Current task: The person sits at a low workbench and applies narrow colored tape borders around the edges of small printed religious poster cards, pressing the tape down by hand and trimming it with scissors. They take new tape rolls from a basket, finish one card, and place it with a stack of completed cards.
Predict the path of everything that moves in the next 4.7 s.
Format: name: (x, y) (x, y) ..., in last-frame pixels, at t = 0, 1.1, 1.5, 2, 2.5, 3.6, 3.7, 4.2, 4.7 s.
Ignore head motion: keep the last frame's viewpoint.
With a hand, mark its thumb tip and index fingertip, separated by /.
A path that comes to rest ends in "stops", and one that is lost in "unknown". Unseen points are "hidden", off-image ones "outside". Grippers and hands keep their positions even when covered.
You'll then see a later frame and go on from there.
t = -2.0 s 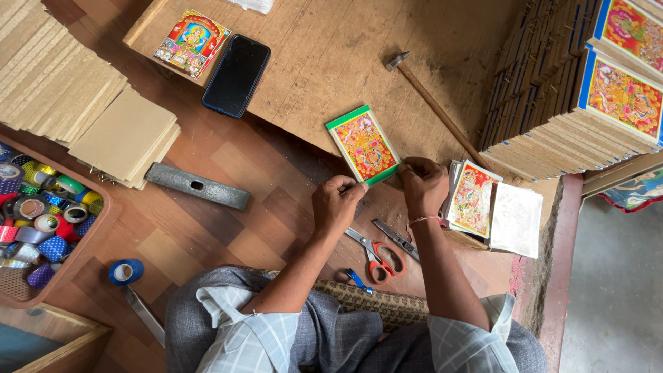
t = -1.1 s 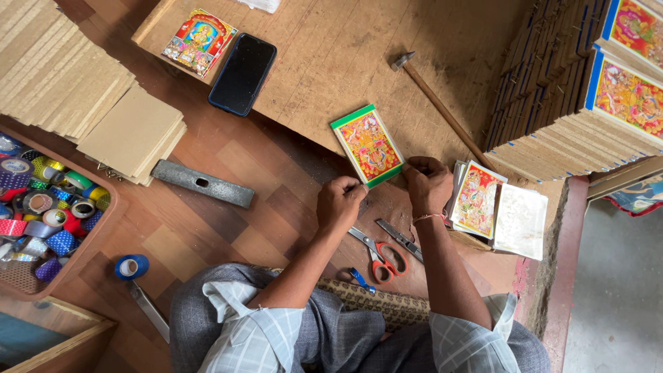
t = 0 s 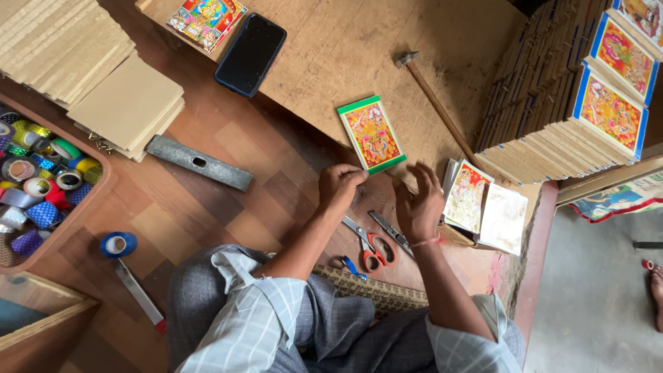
green-edged deity picture board: (371, 135) (371, 135) (371, 135) (371, 135) (372, 127) (612, 114) (625, 111) (639, 113) (639, 113)
utility knife with red end: (391, 233) (374, 173) (374, 173) (396, 264) (410, 240) stops
left hand: (365, 174)/(366, 175) (366, 167)/(371, 149) (367, 168)/(371, 150) (363, 169)/(371, 152) (364, 166)/(367, 150) (343, 145)/(341, 140) (342, 145)/(340, 138) (345, 145)/(344, 140) (336, 137)/(337, 135)
right hand: (398, 180)/(409, 168) (382, 184)/(374, 170) (382, 186)/(375, 172) (377, 204)/(376, 196) (366, 167)/(387, 143) (567, 156)/(590, 133) (589, 146)/(610, 129) (575, 132)/(619, 124) (364, 211)/(367, 204)

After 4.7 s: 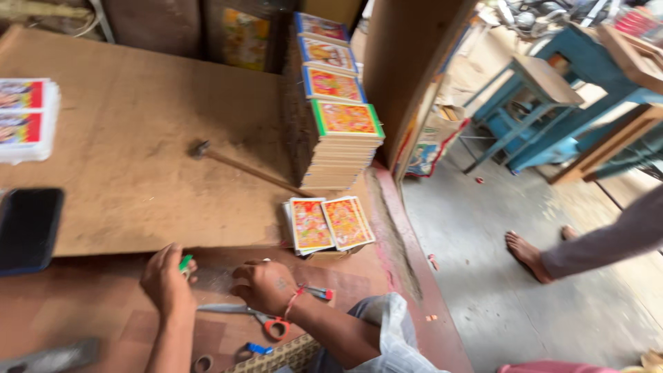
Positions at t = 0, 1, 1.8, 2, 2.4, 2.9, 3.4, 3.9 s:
small green tape roll: (185, 265) (236, 247) (251, 242) (248, 254) (237, 268) (233, 276) (235, 314) (229, 268)
tan backing board with hook: outside outside outside outside outside outside (202, 221) (207, 226)
left hand: (174, 246)/(177, 242) (247, 255)/(226, 223) (261, 252)/(237, 223) (205, 237)/(179, 222) outside outside (167, 249)/(163, 252) (228, 277)/(228, 265)
right hand: (235, 292)/(236, 283) (250, 248)/(243, 249) (265, 238)/(259, 237) (255, 246)/(255, 244) (244, 260)/(244, 257) (240, 270)/(234, 267) (237, 310)/(235, 310) (232, 271)/(234, 270)

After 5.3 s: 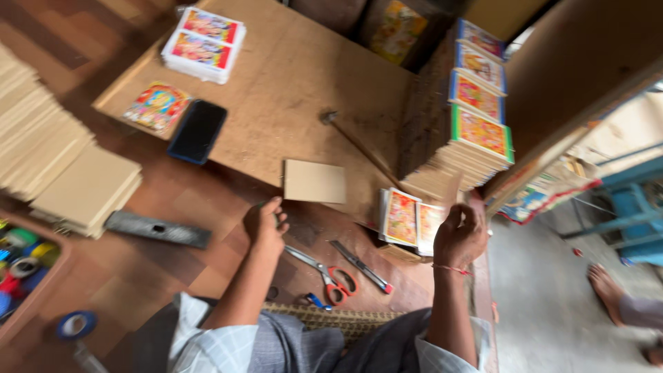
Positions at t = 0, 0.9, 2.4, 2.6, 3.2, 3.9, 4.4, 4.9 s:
tan backing board with hook: (315, 181) (308, 181) (318, 197) (317, 197) (315, 196) (315, 196) (315, 195) (308, 189)
orange printed deity card: (453, 194) (325, 180) (321, 194) (317, 196) (315, 196) (314, 196) (315, 195) (308, 189)
left hand: (278, 198)/(275, 202) (296, 196)/(290, 192) (301, 205)/(296, 203) (302, 204)/(296, 203) (299, 204)/(295, 203) (299, 204)/(294, 204) (299, 203)/(295, 202) (294, 198)/(290, 197)
right hand: (454, 208)/(454, 208) (334, 208)/(336, 198) (338, 196)/(341, 192) (335, 197)/(338, 194) (333, 196)/(336, 193) (333, 197)/(336, 193) (343, 188)/(346, 184) (365, 153)/(364, 148)

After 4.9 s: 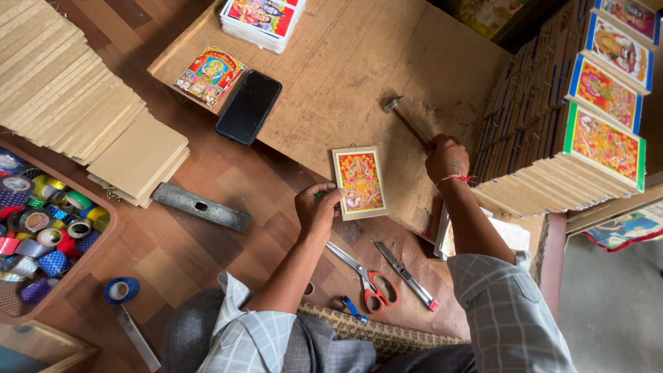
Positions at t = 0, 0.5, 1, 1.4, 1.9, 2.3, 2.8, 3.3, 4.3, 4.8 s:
small green tape roll: (320, 194) (320, 193) (327, 197) (353, 223) (374, 242) (363, 231) (361, 238) hidden hidden hidden
wooden-handled hammer: (420, 134) (406, 178) (410, 181) stops
left hand: (342, 190)/(337, 188) (343, 188)/(337, 186) (347, 190)/(342, 189) (364, 231)/(367, 202) (374, 246)/(393, 209) (373, 244)/(374, 194) (374, 250)/(357, 229) (357, 221)/(333, 232) (352, 215)/(348, 217) (352, 215)/(348, 216)
right hand: (430, 147)/(431, 140) (420, 182)/(413, 174) (402, 228)/(403, 219) (392, 228)/(383, 218) (381, 246)/(368, 227) (382, 239)/(376, 226) (381, 238)/(376, 236) (393, 209)/(398, 206) stops

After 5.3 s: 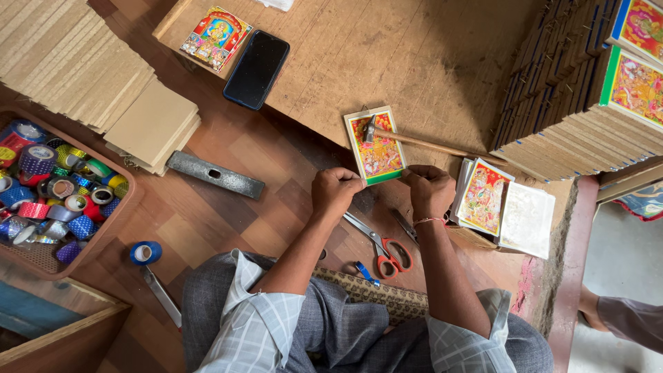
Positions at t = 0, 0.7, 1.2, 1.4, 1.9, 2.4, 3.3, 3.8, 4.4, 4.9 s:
utility knife with red end: (406, 226) (406, 226) (406, 226) (398, 220) (387, 188) (378, 187) (401, 215) (415, 232) stops
wooden-handled hammer: (425, 144) (425, 144) (425, 144) (425, 144) (425, 144) (425, 144) (425, 144) (419, 133) (445, 122) (445, 122)
left hand: (363, 182)/(361, 182) (367, 182)/(364, 183) (373, 179)/(372, 185) (378, 177)/(371, 176) (373, 179)/(376, 159) (371, 179)/(378, 158) (368, 170)/(376, 159) (355, 138)/(336, 114) (348, 171)/(338, 163) (367, 171)/(359, 157)
right hand: (409, 172)/(410, 168) (391, 174)/(412, 171) (408, 200)/(409, 204) (391, 214)/(415, 216) (396, 205)/(392, 185) (388, 201)/(381, 179) (372, 179)/(394, 160) (427, 139)/(426, 133) (393, 150)/(421, 119) (402, 183)/(410, 160)

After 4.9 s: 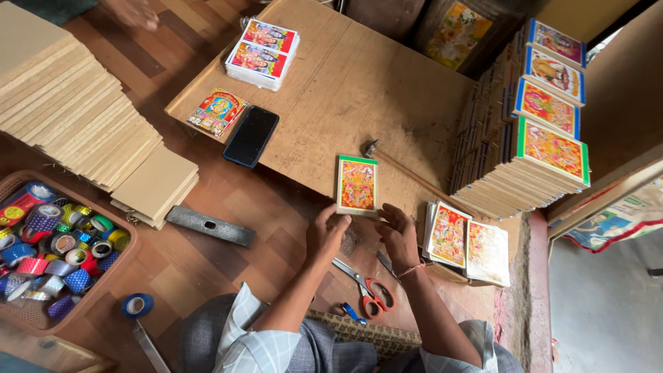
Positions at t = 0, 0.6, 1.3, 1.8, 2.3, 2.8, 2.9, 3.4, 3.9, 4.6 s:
left hand: (348, 217)/(340, 206) (366, 243)/(362, 203) (368, 241)/(373, 205) (369, 241)/(367, 203) (372, 241)/(358, 231) (360, 227)/(339, 240) (357, 225)/(339, 237) (355, 225)/(351, 229) stops
right hand: (379, 226)/(384, 207) (384, 226)/(373, 226) (379, 230)/(369, 228) (378, 230)/(368, 226) (376, 232)/(373, 230) (390, 210)/(392, 209) stops

